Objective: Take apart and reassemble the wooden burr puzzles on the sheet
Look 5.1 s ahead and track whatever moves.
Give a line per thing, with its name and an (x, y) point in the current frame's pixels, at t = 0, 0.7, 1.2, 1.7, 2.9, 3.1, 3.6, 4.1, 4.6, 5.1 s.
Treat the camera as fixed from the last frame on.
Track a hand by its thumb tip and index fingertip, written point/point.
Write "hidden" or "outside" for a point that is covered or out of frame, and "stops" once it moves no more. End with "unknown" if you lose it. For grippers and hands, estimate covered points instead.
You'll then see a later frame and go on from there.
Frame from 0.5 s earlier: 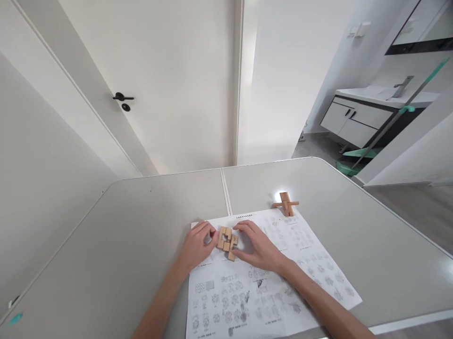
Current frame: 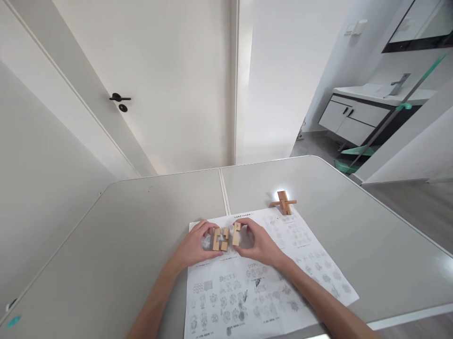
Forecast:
light notched wooden puzzle block: (236, 234) (243, 228) (234, 235) (232, 235) (235, 233) (238, 220) (241, 220) (237, 224) (228, 237) (228, 237)
light notched wooden puzzle block: (217, 239) (229, 231) (223, 230) (225, 230) (222, 224) (213, 223) stops
left hand: (223, 253)/(220, 231) (234, 243)/(223, 223) (233, 248)/(224, 225) (230, 245)/(225, 224) (231, 240)/(224, 221) (221, 231)/(213, 214) (223, 241)/(221, 219) (231, 247)/(226, 224) (235, 255)/(228, 228) (236, 254)/(228, 229)
right hand: (237, 248)/(235, 226) (238, 241)/(246, 225) (233, 251)/(228, 227) (229, 249)/(227, 224) (243, 231)/(240, 238) (248, 223)/(242, 230) (248, 219)/(241, 220) (246, 223)/(240, 221) (236, 237)/(232, 233) (235, 239)/(233, 235)

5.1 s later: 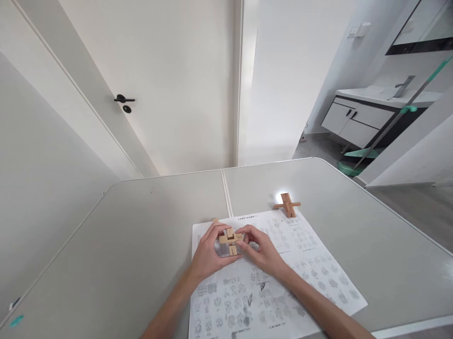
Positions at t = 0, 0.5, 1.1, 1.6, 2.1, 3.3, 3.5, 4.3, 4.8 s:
light notched wooden puzzle block: (231, 239) (231, 240) (231, 239) (231, 239) (212, 222) (212, 221) (211, 222) (212, 222) (216, 227)
light notched wooden puzzle block: (231, 245) (232, 246) (233, 246) (233, 246) (215, 228) (215, 228) (214, 227) (215, 228) (219, 233)
light notched wooden puzzle block: (216, 222) (216, 222) (216, 222) (216, 222) hidden (233, 215) (237, 215) (229, 225) (222, 226)
left hand: (240, 256)/(232, 231) (240, 257)/(233, 234) (240, 257)/(232, 234) (240, 256)/(231, 234) (224, 231)/(210, 218) (224, 231)/(210, 215) (224, 231)/(211, 215) (223, 231)/(211, 215) (223, 235)/(216, 220)
right hand: (238, 241)/(236, 236) (239, 241)/(237, 237) (239, 241)/(236, 236) (238, 240)/(236, 237) (237, 240)/(234, 235) (243, 209)/(230, 212) (245, 206)/(232, 215) (229, 228)/(225, 231) (228, 229)/(233, 237)

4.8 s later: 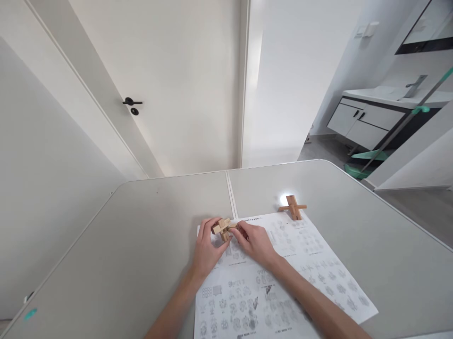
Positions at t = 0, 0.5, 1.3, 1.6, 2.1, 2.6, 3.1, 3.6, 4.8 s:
light notched wooden puzzle block: (222, 227) (225, 229) (224, 227) (228, 230) (227, 235) (269, 210) (278, 208) stops
left hand: (227, 236)/(221, 220) (228, 237)/(226, 222) (235, 242)/(225, 221) (238, 247)/(229, 223) (235, 246)/(228, 223) (226, 229)/(223, 219) (226, 228)/(227, 226) (226, 226)/(228, 227) (226, 236)/(218, 247)
right hand: (233, 229)/(238, 238) (231, 233)/(237, 242) (234, 229)/(233, 231) (235, 229)/(235, 235) (233, 226)/(239, 240) (268, 208)/(265, 217) (255, 250)/(258, 261) (255, 250)/(256, 260) (294, 203)/(290, 216)

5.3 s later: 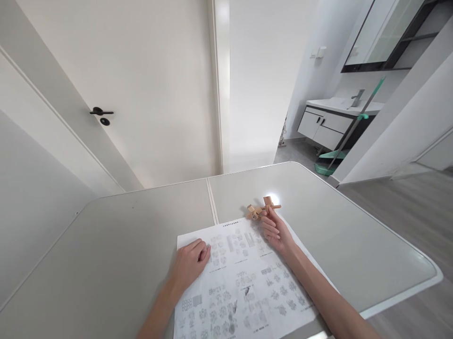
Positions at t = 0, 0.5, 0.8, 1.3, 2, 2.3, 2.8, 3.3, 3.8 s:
dark wooden puzzle slat with side notch: (270, 206) (263, 209) (234, 232) (213, 246) (209, 242) (210, 242) (209, 241) (215, 247) (215, 245)
left hand: (208, 248)/(199, 261) (208, 247)/(199, 260) (216, 253)/(210, 240) (215, 261)/(213, 231) (212, 252)/(207, 228) (212, 252)/(207, 228) (213, 251)/(203, 227) (222, 263)/(210, 229) (221, 261)/(212, 232)
right hand: (270, 207)/(267, 216) (256, 218)/(253, 227) (233, 242)/(236, 252) (218, 257)/(227, 266) (218, 250)/(230, 258) (219, 250)/(230, 258) (221, 242)/(222, 248) (223, 235)/(233, 249) (225, 233)/(235, 246)

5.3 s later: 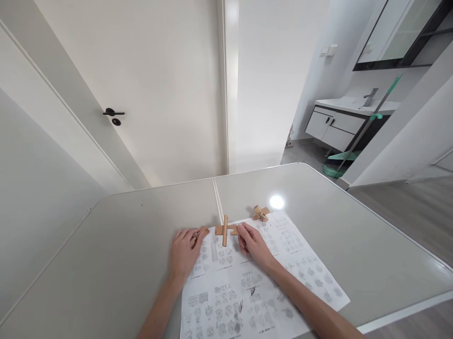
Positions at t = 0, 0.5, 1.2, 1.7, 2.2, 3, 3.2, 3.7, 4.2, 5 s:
dark wooden puzzle slat with side notch: (226, 230) (222, 242) (233, 231) (232, 229) (199, 245) stops
dark wooden puzzle slat with slot: (225, 231) (220, 244) (204, 241) (215, 249) (207, 247) (202, 244) (201, 243) (197, 241) stops
light notched wooden puzzle block: (261, 214) (261, 214) (261, 214) (261, 214) (261, 214) (261, 214) (261, 213) (226, 246) (223, 250) (222, 249)
left hand: (204, 234)/(203, 233) (225, 262)/(214, 226) (214, 253)/(206, 227) (221, 264)/(219, 232) (203, 246)/(211, 231) (213, 247)/(217, 238) (214, 246)/(218, 241) (222, 262)/(226, 232) (226, 269)/(228, 241) (232, 262)/(222, 241)
right hand: (239, 225)/(244, 239) (233, 233)/(241, 247) (242, 224)/(249, 238) (242, 223)/(243, 236) (229, 244)/(226, 239) (258, 211)/(250, 221) (261, 211)/(257, 220) (232, 250)/(238, 271) (231, 259)/(233, 273) (226, 251)/(222, 254)

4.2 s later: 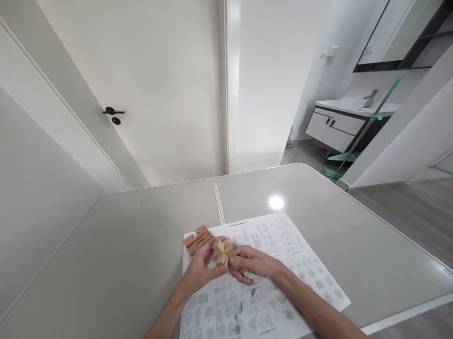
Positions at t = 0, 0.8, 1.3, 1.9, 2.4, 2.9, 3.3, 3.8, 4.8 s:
light notched wooden puzzle block: (224, 250) (222, 249) (222, 248) (221, 244) (216, 241) (229, 236) (235, 249) stops
light notched wooden puzzle block: hidden hidden hidden hidden hidden (213, 243) (218, 253) (217, 254) (215, 249)
left hand: (226, 269)/(229, 241) (232, 263)/(222, 241) (231, 261)/(224, 240) (225, 256)/(220, 232) (222, 248)/(215, 230) (222, 253)/(217, 231) (218, 267)/(222, 245) (217, 269)/(219, 232) (208, 257)/(202, 223)
right hand: (231, 260)/(233, 274) (226, 252)/(222, 255) (227, 250)/(219, 249) (235, 246)/(220, 239) (224, 262)/(221, 239) (237, 238)/(228, 246) (236, 236)/(238, 246) (231, 240)/(229, 241) (230, 244)/(224, 238)

